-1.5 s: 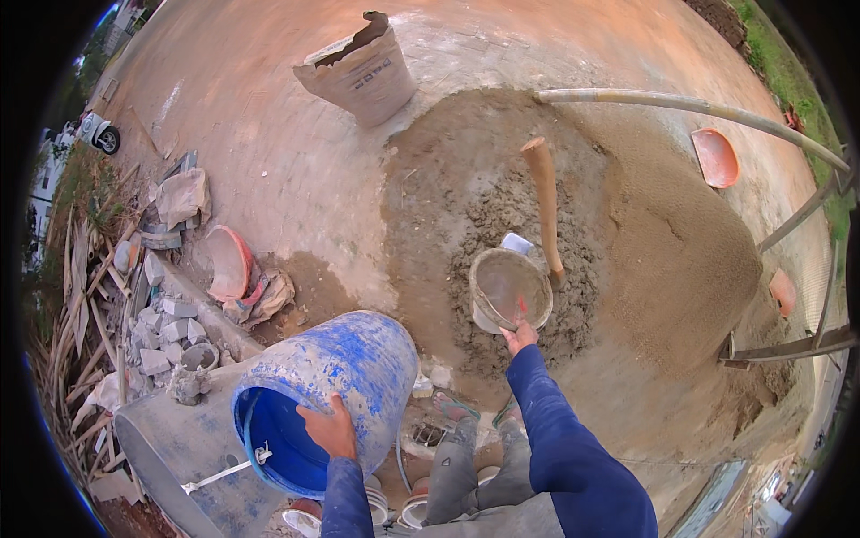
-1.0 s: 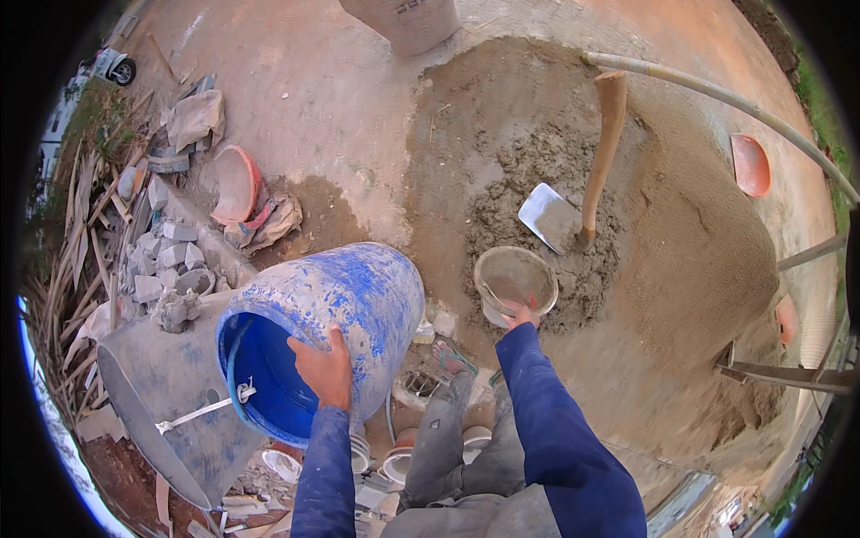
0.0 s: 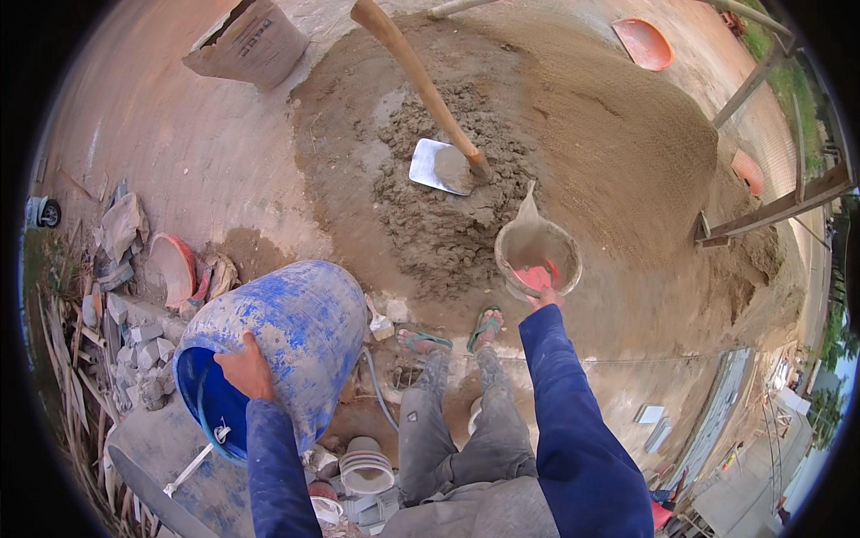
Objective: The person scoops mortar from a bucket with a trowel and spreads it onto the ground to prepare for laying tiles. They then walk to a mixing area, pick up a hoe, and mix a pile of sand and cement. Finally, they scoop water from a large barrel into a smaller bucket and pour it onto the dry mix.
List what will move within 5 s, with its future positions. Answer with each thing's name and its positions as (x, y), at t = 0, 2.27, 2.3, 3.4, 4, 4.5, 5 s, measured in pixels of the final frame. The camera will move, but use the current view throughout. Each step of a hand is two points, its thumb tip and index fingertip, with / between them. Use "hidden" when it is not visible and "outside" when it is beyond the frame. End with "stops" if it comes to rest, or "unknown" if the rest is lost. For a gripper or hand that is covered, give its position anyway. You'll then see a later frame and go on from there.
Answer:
cement-coated bucket with red bottom: (537, 261) (463, 299) (460, 285) (501, 262) (509, 280) (563, 349) (553, 360)
left hand: (245, 332)/(221, 350) (249, 334)/(231, 351) (249, 332)/(231, 348) (247, 340)/(232, 357) (249, 334)/(234, 350) (249, 322)/(230, 339) (405, 434)/(378, 420)
right hand: (546, 281)/(547, 287) (483, 296)/(485, 295) (477, 282)/(479, 281) (520, 263)/(532, 264) (530, 280)/(542, 271) (600, 364)/(598, 370) (559, 359)/(551, 362)

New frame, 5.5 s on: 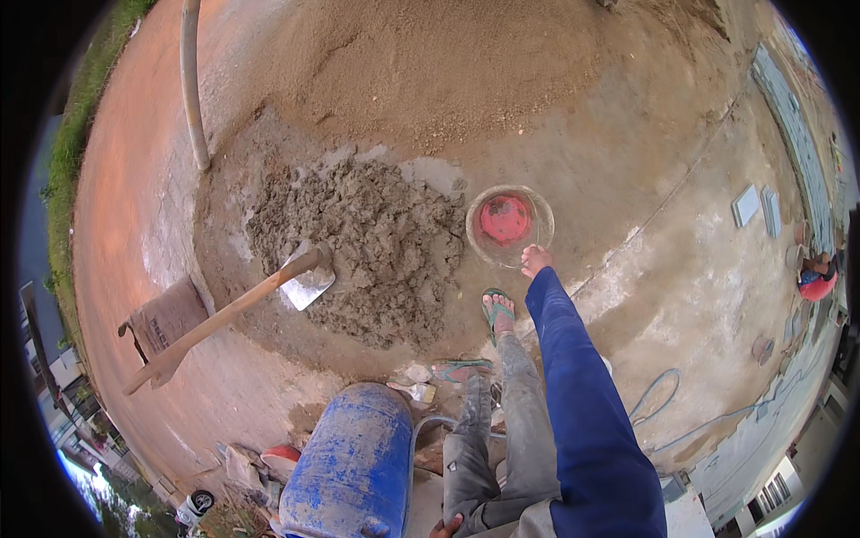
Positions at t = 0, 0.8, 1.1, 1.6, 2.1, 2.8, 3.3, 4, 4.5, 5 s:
left hand: (452, 499)/(438, 498) (499, 376)/(486, 334) (367, 379)/(361, 335) (394, 379)/(385, 345) (506, 367)/(485, 335) (540, 310)/(513, 289) (623, 300)/(595, 281) (716, 208)/(695, 198) (763, 250)/(751, 243) (764, 336)/(757, 332)
right hand: (531, 244)/(525, 247) (526, 411)/(523, 410) (516, 433)/(507, 422) (514, 443)/(515, 430) (542, 430)/(538, 415) (560, 482)/(551, 461) (530, 444)/(530, 429) (672, 403)/(664, 402) (633, 397)/(630, 392) (695, 432)/(692, 426)

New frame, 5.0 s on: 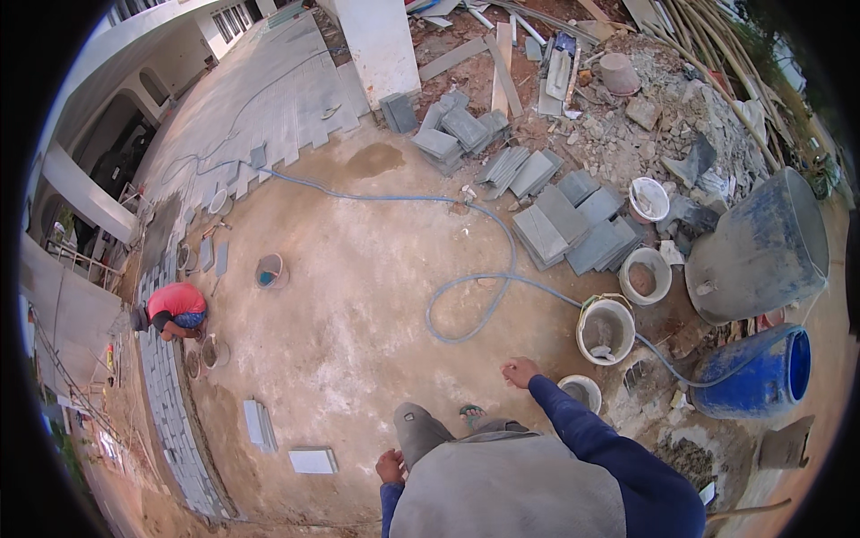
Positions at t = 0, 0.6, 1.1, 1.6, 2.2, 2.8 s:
left hand: (390, 452)/(396, 450) (336, 319)/(338, 326) (348, 215)/(349, 225) (350, 196)/(348, 201) (371, 86)/(371, 92) (420, 116)/(419, 122)
right hand: (504, 372)/(503, 374) (475, 336)/(471, 339) (446, 215)/(444, 221) (457, 153)/(457, 159) (440, 135)/(438, 140) (459, 148)/(465, 156)

